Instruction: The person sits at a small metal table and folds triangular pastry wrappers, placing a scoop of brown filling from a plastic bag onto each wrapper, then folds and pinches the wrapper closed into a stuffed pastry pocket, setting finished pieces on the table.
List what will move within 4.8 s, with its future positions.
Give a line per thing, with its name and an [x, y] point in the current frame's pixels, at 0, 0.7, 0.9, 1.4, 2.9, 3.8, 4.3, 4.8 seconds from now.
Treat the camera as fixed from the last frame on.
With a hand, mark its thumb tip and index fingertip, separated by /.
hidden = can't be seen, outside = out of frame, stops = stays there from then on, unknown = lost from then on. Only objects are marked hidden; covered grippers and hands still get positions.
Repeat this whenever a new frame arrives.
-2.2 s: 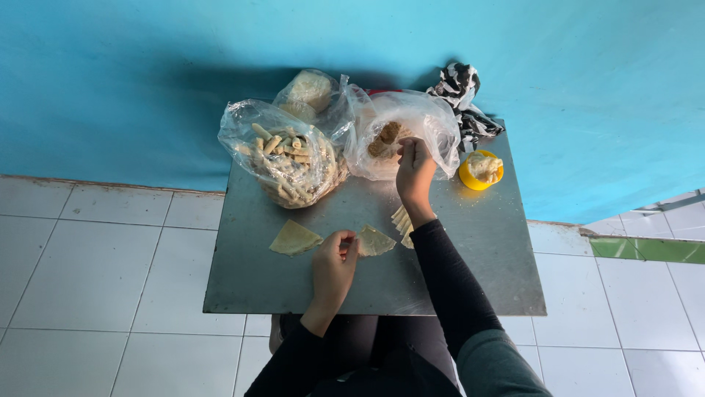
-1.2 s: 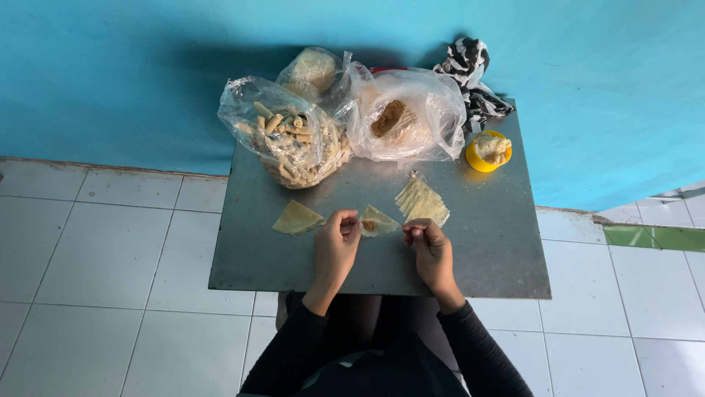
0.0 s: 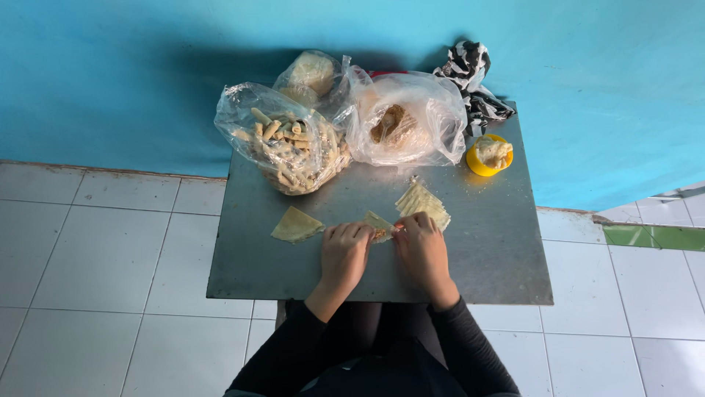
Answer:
triangular pastry wrapper: [378, 227] [372, 223] [371, 220] [370, 219] [365, 196] hidden hidden hidden
triangular pastry wrapper: hidden hidden hidden hidden hidden [419, 202] [426, 208] [390, 207]
left hand: [371, 235]/[371, 233] [363, 239]/[368, 230] [367, 225]/[366, 224] [371, 230]/[365, 230] [357, 175]/[349, 173] [395, 213]/[396, 207] [416, 214]/[420, 210] [380, 202]/[374, 195]
right hand: [395, 232]/[398, 225] [378, 245]/[375, 233] [375, 232]/[374, 226] [375, 232]/[376, 226] [363, 177]/[379, 174] [419, 228]/[415, 224] [428, 226]/[433, 212] [404, 211]/[412, 197]

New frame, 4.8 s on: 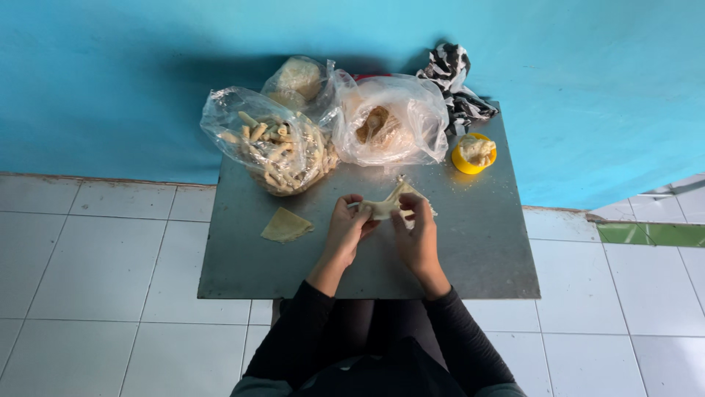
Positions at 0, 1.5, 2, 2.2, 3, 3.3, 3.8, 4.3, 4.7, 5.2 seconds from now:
triangular pastry wrapper: [380, 207] [370, 220] [368, 221] [367, 222] [363, 222] [363, 222] [366, 221] [364, 221] [358, 219] [359, 217]
small clear plastic spoon: hidden [386, 130] [390, 139] [394, 149] [372, 224] [384, 225] hidden hidden hidden hidden
left hand: [371, 203]/[365, 196] [358, 224]/[352, 211] [353, 226]/[347, 213] [352, 224]/[345, 213] [344, 220]/[339, 211] [343, 219]/[341, 211] [354, 223]/[349, 216] [354, 231]/[357, 224] [356, 235]/[357, 225] [356, 217]/[354, 215]
right hand: [395, 211]/[403, 198] [397, 117]/[394, 118] [413, 117]/[401, 122] [428, 130]/[415, 132] [398, 222]/[390, 222] [413, 227]/[405, 226] [385, 145]/[399, 121] [382, 223]/[383, 219] [367, 232]/[365, 220] [361, 219]/[364, 218]

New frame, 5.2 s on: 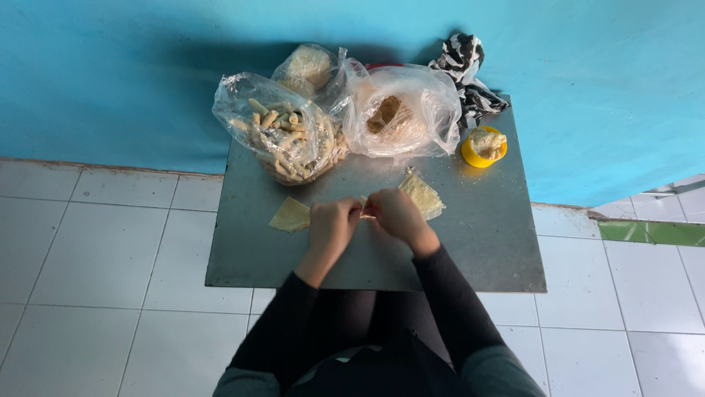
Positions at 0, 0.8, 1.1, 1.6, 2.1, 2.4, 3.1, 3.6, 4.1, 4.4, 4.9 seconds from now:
triangular pastry wrapper: [365, 210] [363, 210] [364, 206] [362, 203] [365, 193] hidden hidden hidden hidden hidden hidden
triangular pastry wrapper: hidden hidden hidden hidden hidden [418, 200] [430, 187] [376, 208] [383, 212] stops
small clear plastic spoon: hidden hidden hidden hidden hidden hidden hidden hidden [389, 125] [391, 118] [412, 137]
left hand: [361, 209]/[360, 207] [365, 205]/[356, 202] [362, 205]/[355, 203] [359, 200]/[352, 201] [371, 188]/[358, 185] [295, 120]/[282, 118] [404, 199]/[400, 189] [362, 207]/[356, 197] [374, 217]/[369, 215] [369, 218]/[353, 208] [369, 224]/[355, 215]
right hand: [366, 211]/[369, 210] [368, 204]/[373, 199] [369, 204]/[371, 197] [367, 200]/[369, 196] [395, 174]/[401, 171] [434, 200]/[438, 196] [437, 174]/[435, 175] [402, 174]/[404, 168] [389, 130]/[395, 123] [405, 111]/[402, 109] [441, 126]/[430, 126]

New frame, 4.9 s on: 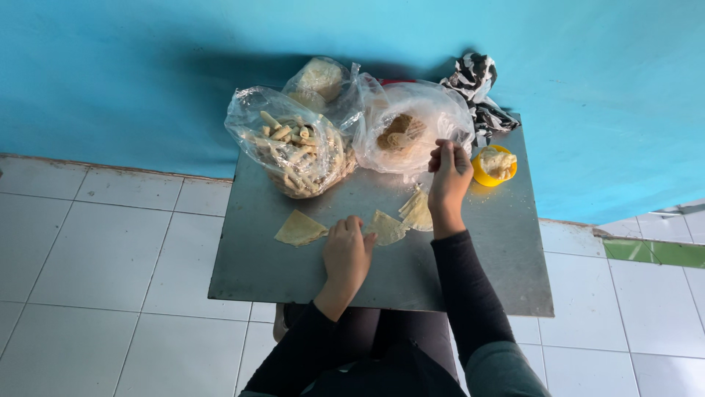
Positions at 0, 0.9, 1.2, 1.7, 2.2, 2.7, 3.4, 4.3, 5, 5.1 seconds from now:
triangular pastry wrapper: [386, 228] [382, 226] [382, 227] [385, 228] [383, 228] [378, 222] [378, 227] [378, 218] [373, 208] [370, 205]
small clear plastic spoon: [420, 151] [392, 229] [402, 229] hidden hidden hidden hidden hidden hidden hidden
left hand: [374, 236]/[360, 227] [370, 234]/[360, 222] [375, 238]/[365, 222] [375, 231]/[369, 225] [377, 234]/[374, 227] [377, 240]/[373, 230] [374, 221]/[367, 215] [376, 218]/[371, 215] [368, 197]/[353, 194] [366, 186]/[352, 181]
right hand: [449, 141]/[438, 140] [419, 229]/[411, 229] [435, 233]/[428, 232] [406, 153]/[414, 129] [402, 231]/[403, 227] [385, 238]/[382, 224] [377, 222]/[381, 215] [381, 219]/[382, 211] [377, 193]/[386, 190] [375, 185]/[384, 184]

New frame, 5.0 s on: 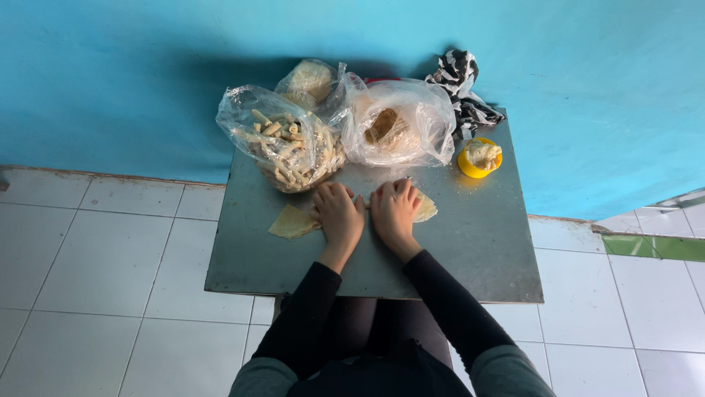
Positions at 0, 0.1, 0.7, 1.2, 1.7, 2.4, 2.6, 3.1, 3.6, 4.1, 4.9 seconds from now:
triangular pastry wrapper: hidden hidden [409, 201] [435, 185] [377, 215] [377, 219] [376, 220] [375, 219] [376, 219] [378, 218] [373, 216]
small clear plastic spoon: hidden hidden hidden hidden [377, 134] [398, 139] [403, 162] [385, 222] [405, 216] hidden hidden
left hand: [362, 195]/[348, 192] [360, 183]/[346, 179] [298, 136]/[287, 142] [387, 199]/[391, 201] [372, 219]/[363, 199] [366, 223]/[359, 207] [362, 224]/[355, 208] [360, 222]/[355, 206] [358, 214]/[359, 209] [372, 224]/[370, 223] [370, 230]/[369, 227]
right hand: [371, 191]/[380, 188] [369, 183]/[378, 182] [408, 219]/[408, 213] [433, 186]/[434, 183] [376, 157]/[371, 139] [419, 130]/[408, 130] [434, 158]/[425, 155] [406, 223]/[400, 220] [424, 214]/[419, 213] [395, 199]/[396, 192] [385, 227]/[386, 215]

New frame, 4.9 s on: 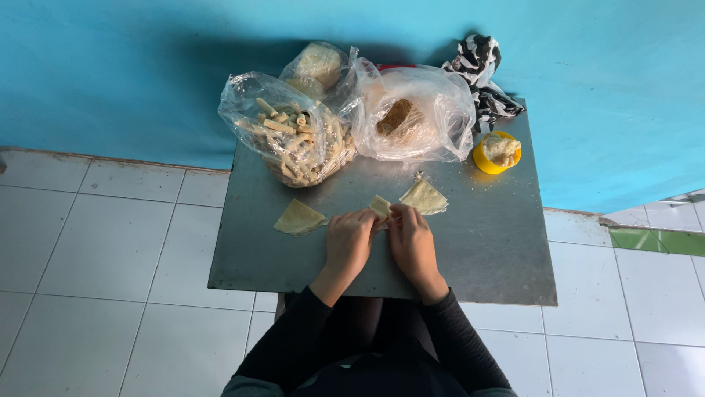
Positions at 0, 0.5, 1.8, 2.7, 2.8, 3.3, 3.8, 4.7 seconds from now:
triangular pastry wrapper: [380, 210] [379, 208] [378, 202] [376, 192] [375, 196] hidden hidden hidden
triangular pastry wrapper: hidden hidden hidden hidden hidden [418, 196] [418, 196] [397, 184]
left hand: [377, 223]/[376, 220] [369, 222]/[373, 216] [379, 202]/[369, 198] [384, 193]/[369, 186] [382, 197]/[368, 190] [270, 114]/[254, 111] [395, 207]/[388, 200] [383, 184]/[378, 181]
right hand: [392, 221]/[394, 208] [387, 226]/[381, 214] [381, 201]/[387, 193] [395, 173]/[404, 167] [419, 183]/[420, 174] [424, 211]/[428, 199] [441, 199]/[447, 195] [410, 187]/[414, 184]

